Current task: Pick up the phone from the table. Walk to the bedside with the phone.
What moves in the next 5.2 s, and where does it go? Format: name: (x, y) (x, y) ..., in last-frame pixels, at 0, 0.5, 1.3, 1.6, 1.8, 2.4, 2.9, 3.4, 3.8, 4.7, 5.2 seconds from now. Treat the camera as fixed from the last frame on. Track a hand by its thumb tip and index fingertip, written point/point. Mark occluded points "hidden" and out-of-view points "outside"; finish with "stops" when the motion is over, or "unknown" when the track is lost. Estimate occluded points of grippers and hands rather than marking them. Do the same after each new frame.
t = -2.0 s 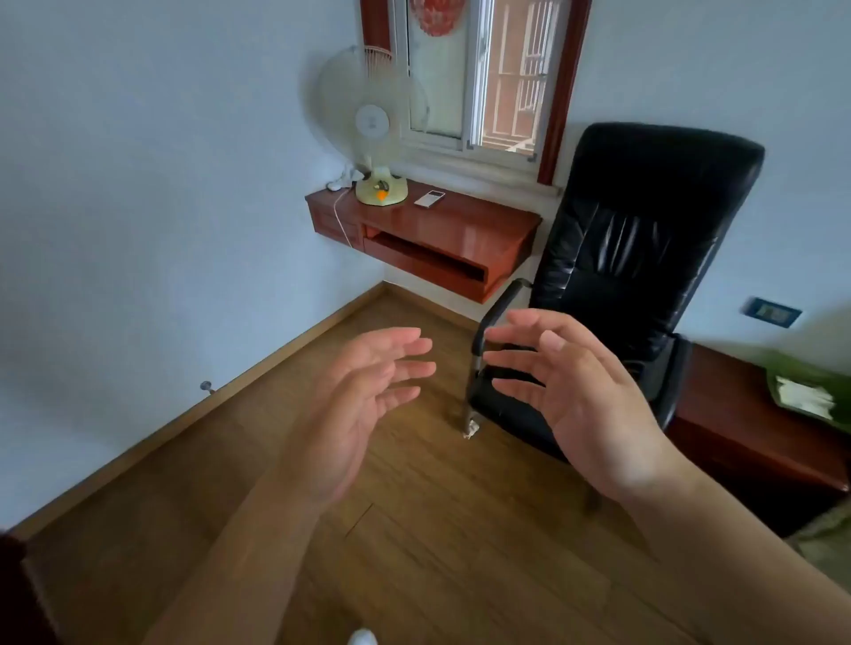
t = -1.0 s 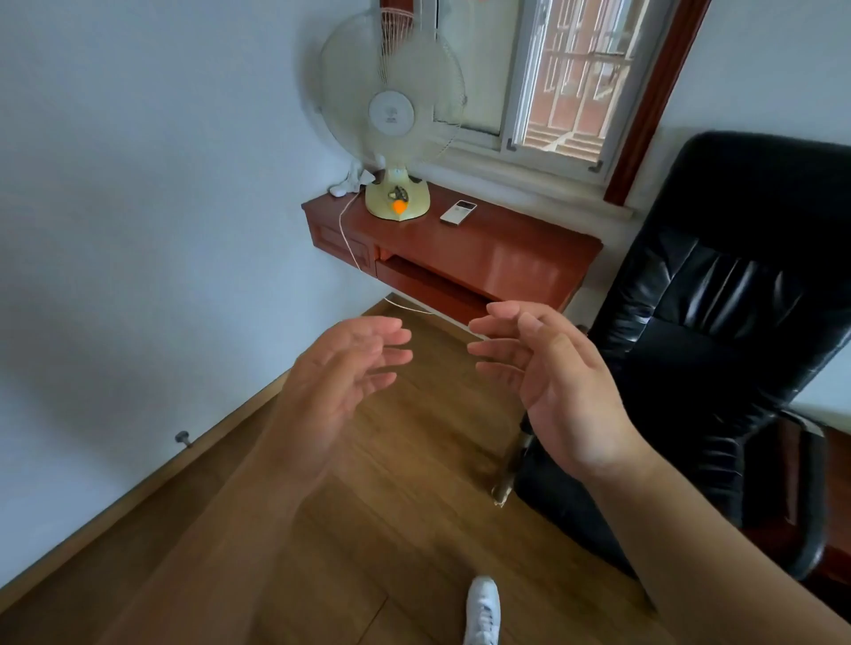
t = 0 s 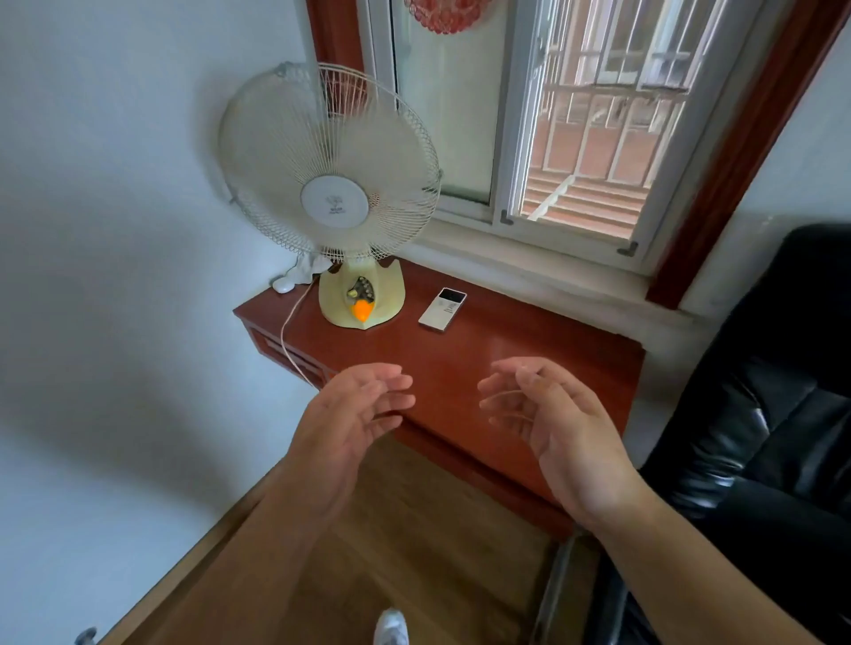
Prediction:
white smartphone: (443, 309) (443, 309) (443, 309) (443, 309) (442, 307) (448, 310) (451, 298) (464, 274) (473, 281) outside hidden
left hand: (378, 383)/(399, 373) (377, 293)/(391, 296) (422, 293)/(426, 297) (428, 296)/(424, 299) (429, 296)/(426, 299) (439, 308)/(440, 302) (442, 292)/(444, 287) (451, 272)/(454, 262) (453, 273)/(462, 264) outside unknown
right hand: (522, 373)/(490, 372) (465, 267)/(450, 269) (458, 291)/(453, 296) (453, 294)/(452, 299) (451, 297)/(453, 301) (453, 303)/(456, 303) (479, 289)/(476, 289) (497, 261)/(492, 259) (504, 285)/(502, 279) outside unknown

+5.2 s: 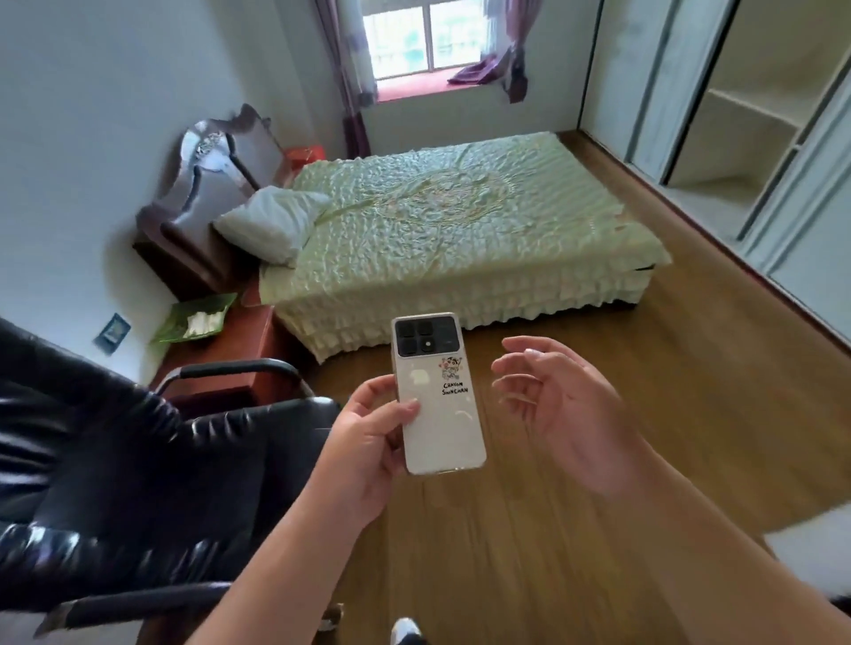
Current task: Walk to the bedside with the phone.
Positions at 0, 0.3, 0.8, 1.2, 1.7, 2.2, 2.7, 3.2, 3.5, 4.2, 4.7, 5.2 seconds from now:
white smartphone: (437, 394) (494, 307) (536, 183) (610, 154) (708, 102) (744, 85) (770, 59) (822, 47) (820, 33) (729, 19) (690, 6) outside
left hand: (419, 412)/(411, 386) (479, 316)/(472, 300) (520, 185)/(521, 178) (596, 155)/(597, 149) (700, 100)/(696, 98) (732, 87)/(732, 81) (760, 60)/(759, 56) (814, 47)/(810, 47) (814, 32)/(809, 31) (725, 19)/(718, 20) (691, 3)/(683, 7) outside
right hand: (524, 360)/(502, 346) (562, 282)/(546, 276) (585, 161)/(576, 160) (662, 138)/(654, 138) (782, 87)/(769, 88) (798, 61)/(789, 64) (839, 25)/(830, 28) outside outside outside outside outside

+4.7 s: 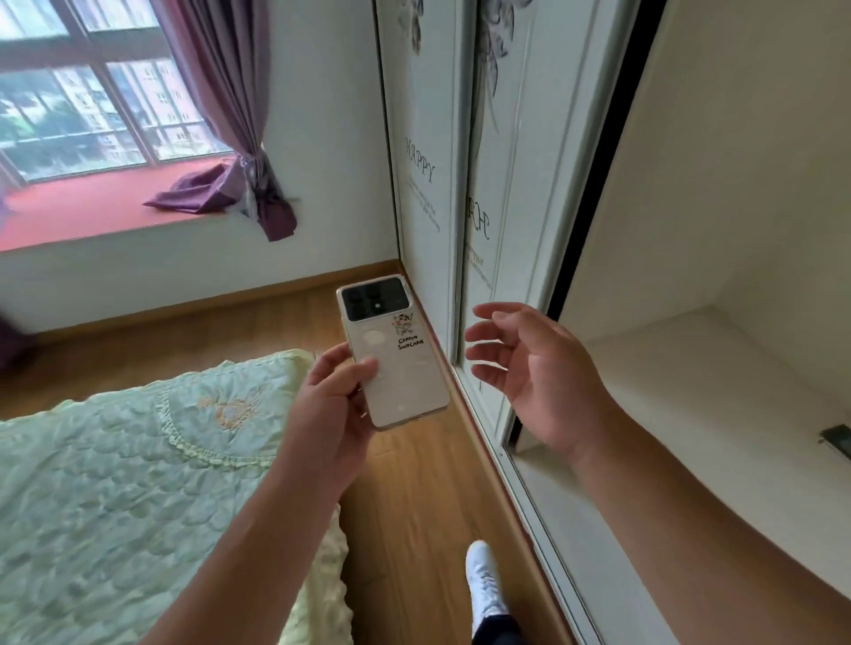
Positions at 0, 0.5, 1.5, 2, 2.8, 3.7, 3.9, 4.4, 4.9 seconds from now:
white smartphone: (392, 351) (358, 231) (242, 156) (237, 141) (178, 124) (28, 129) outside outside outside
left hand: (379, 369)/(369, 347) (347, 241)/(337, 232) (232, 160)/(226, 156) (231, 144)/(224, 143) (175, 126)/(165, 124) (25, 133)/(11, 129) outside outside outside
right hand: (496, 325)/(475, 315) (433, 193)/(417, 191) (281, 133)/(272, 134) (267, 117)/(259, 117) (206, 96)/(199, 96) (55, 101)/(47, 104) (15, 99)/(7, 104) outside outside

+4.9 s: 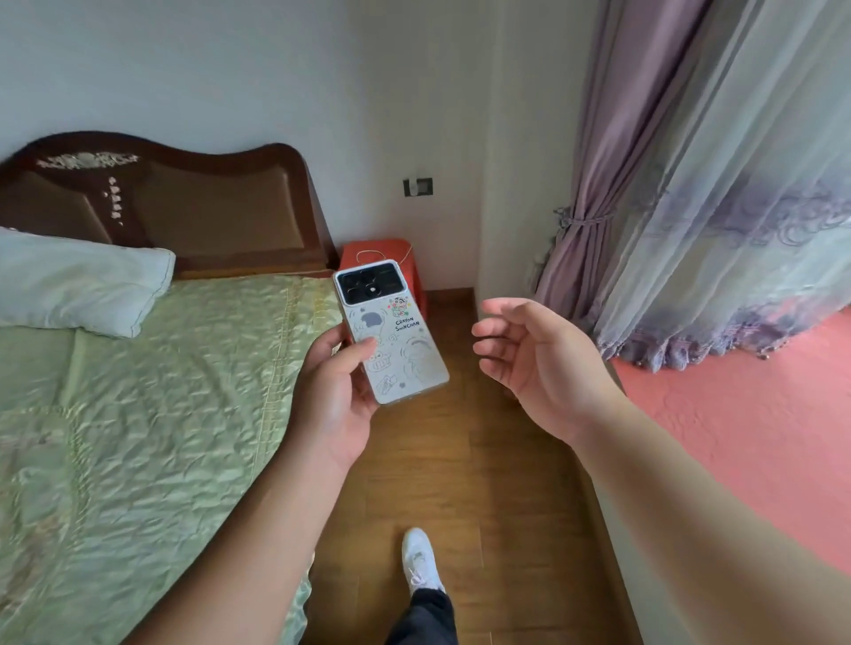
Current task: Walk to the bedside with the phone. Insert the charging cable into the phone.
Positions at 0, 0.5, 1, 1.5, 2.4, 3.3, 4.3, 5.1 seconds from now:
white smartphone: (390, 331) (315, 228) (303, 190) (313, 152) (316, 221) (312, 258) (332, 250) (338, 247)
white charging cable: (400, 261) (400, 261) (400, 261) (400, 261) (400, 261) (391, 273) (383, 254) (384, 254)
left hand: (374, 345)/(366, 317) (305, 235)/(301, 223) (295, 193)/(293, 191) (309, 159)/(299, 154) (313, 225)/(307, 222) (310, 263)/(304, 260) (330, 255)/(325, 251) (338, 251)/(334, 249)
right hand: (503, 311)/(481, 308) (387, 203)/(374, 204) (360, 161)/(351, 164) (358, 145)/(351, 144) (352, 212)/(347, 211) (333, 275)/(334, 273) (358, 259)/(356, 257) (354, 256)/(354, 256)

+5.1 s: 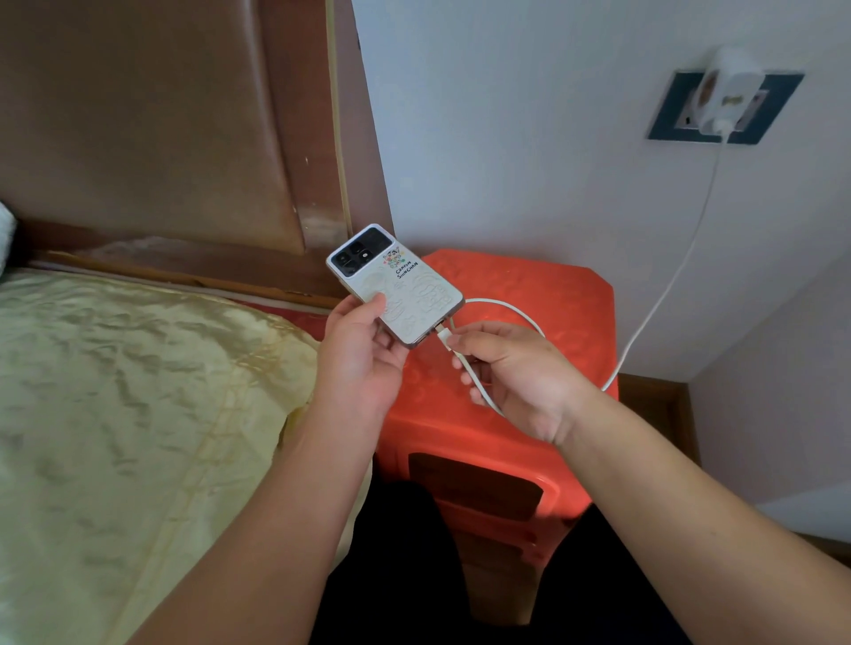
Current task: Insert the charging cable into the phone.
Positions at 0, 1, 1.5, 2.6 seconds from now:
white smartphone: (395, 285) (399, 293) (399, 295) (412, 338)
white charging cable: (541, 332) (539, 337) (526, 330) (514, 407)
left hand: (391, 301)/(380, 287) (394, 312)/(379, 296) (400, 318)/(386, 301) (401, 339)/(397, 333)
right hand: (441, 343)/(445, 345) (442, 355)/(446, 359) (442, 353)/(454, 359) (495, 314)/(484, 323)

